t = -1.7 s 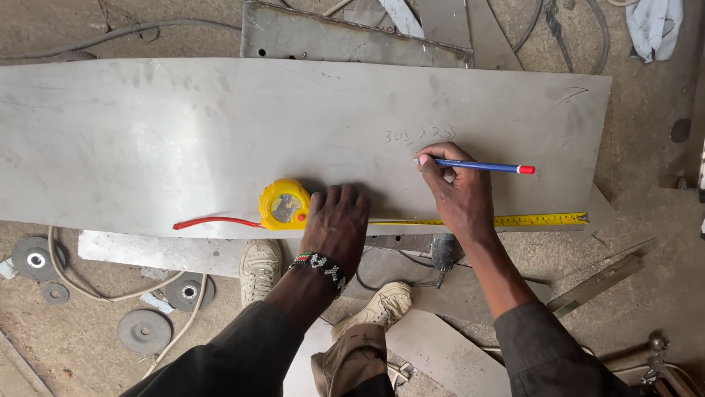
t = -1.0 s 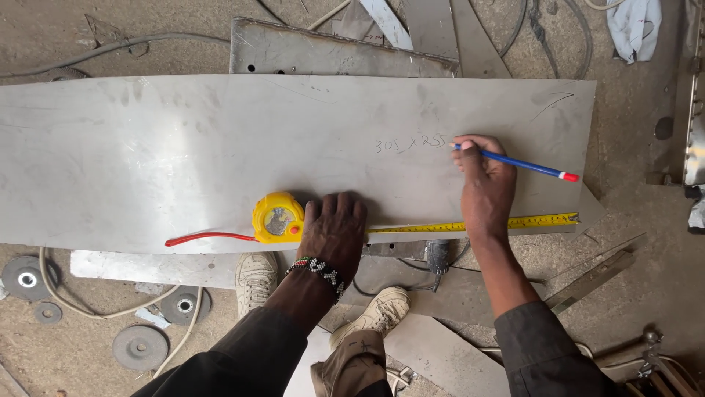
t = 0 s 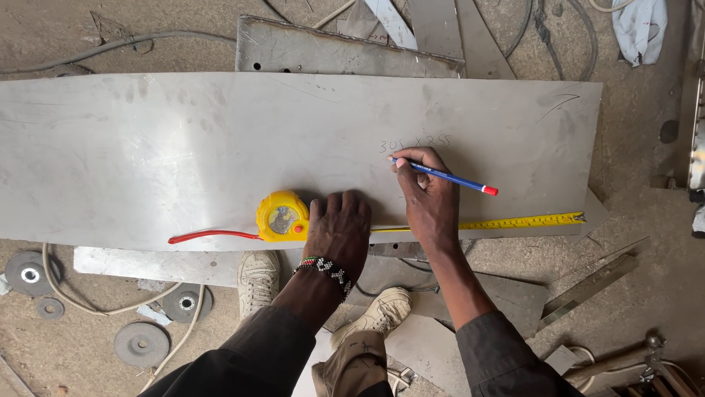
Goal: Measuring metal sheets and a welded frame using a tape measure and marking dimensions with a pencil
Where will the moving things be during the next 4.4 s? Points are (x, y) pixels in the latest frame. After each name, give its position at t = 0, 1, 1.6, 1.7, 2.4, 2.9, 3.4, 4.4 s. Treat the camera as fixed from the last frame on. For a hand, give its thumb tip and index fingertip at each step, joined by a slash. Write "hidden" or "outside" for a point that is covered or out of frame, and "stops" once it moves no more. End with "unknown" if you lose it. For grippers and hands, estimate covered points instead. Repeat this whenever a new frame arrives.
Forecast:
blue pencil with red end: (444, 175) (455, 167) (459, 172) (481, 168) (494, 170) (501, 167) (504, 182) (490, 195)
right hand: (403, 164)/(395, 159) (410, 161)/(402, 160) (416, 163)/(406, 163) (430, 158)/(419, 156) (450, 158)/(438, 154) (455, 159)/(444, 155) (454, 171)/(444, 166) (444, 192)/(438, 189)

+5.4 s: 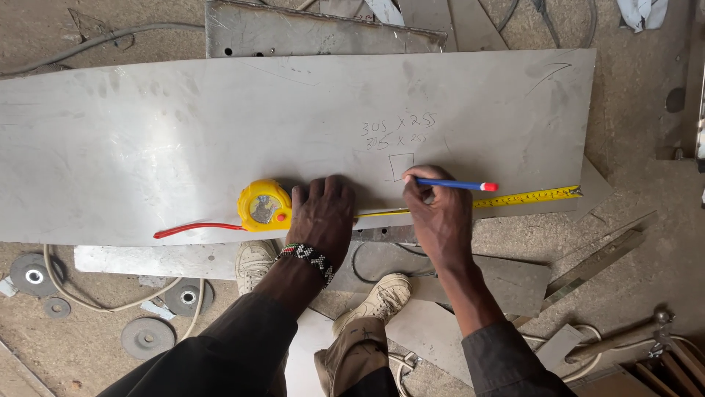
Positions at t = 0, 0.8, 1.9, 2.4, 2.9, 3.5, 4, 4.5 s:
blue pencil with red end: (451, 183) (480, 175) (489, 174) (428, 175) (438, 171) (474, 164) (457, 156) (464, 157)
right hand: (413, 180)/(406, 179) (432, 165)/(423, 159) (439, 166)/(429, 162) (386, 171)/(379, 168) (392, 172)/(383, 170) (424, 156)/(415, 153) (408, 152)/(399, 151) (416, 149)/(405, 148)

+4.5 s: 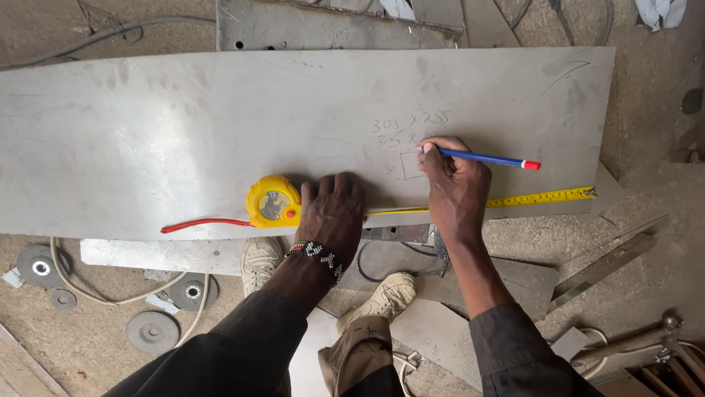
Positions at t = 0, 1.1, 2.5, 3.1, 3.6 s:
blue pencil with red end: (480, 158) (482, 189) outside (581, 373) (585, 362)
yellow tape measure with red strap: (273, 203) (273, 203) (278, 208) (292, 208) (364, 231)
left hand: (361, 224)/(356, 197) (360, 223)/(356, 196) (372, 211)/(382, 202) (413, 205)/(433, 186) (478, 199)/(501, 198)
right hand: (430, 149)/(419, 147) (434, 186)/(425, 184) (502, 359)/(474, 339) (530, 366)/(506, 339) (537, 359)/(508, 332)

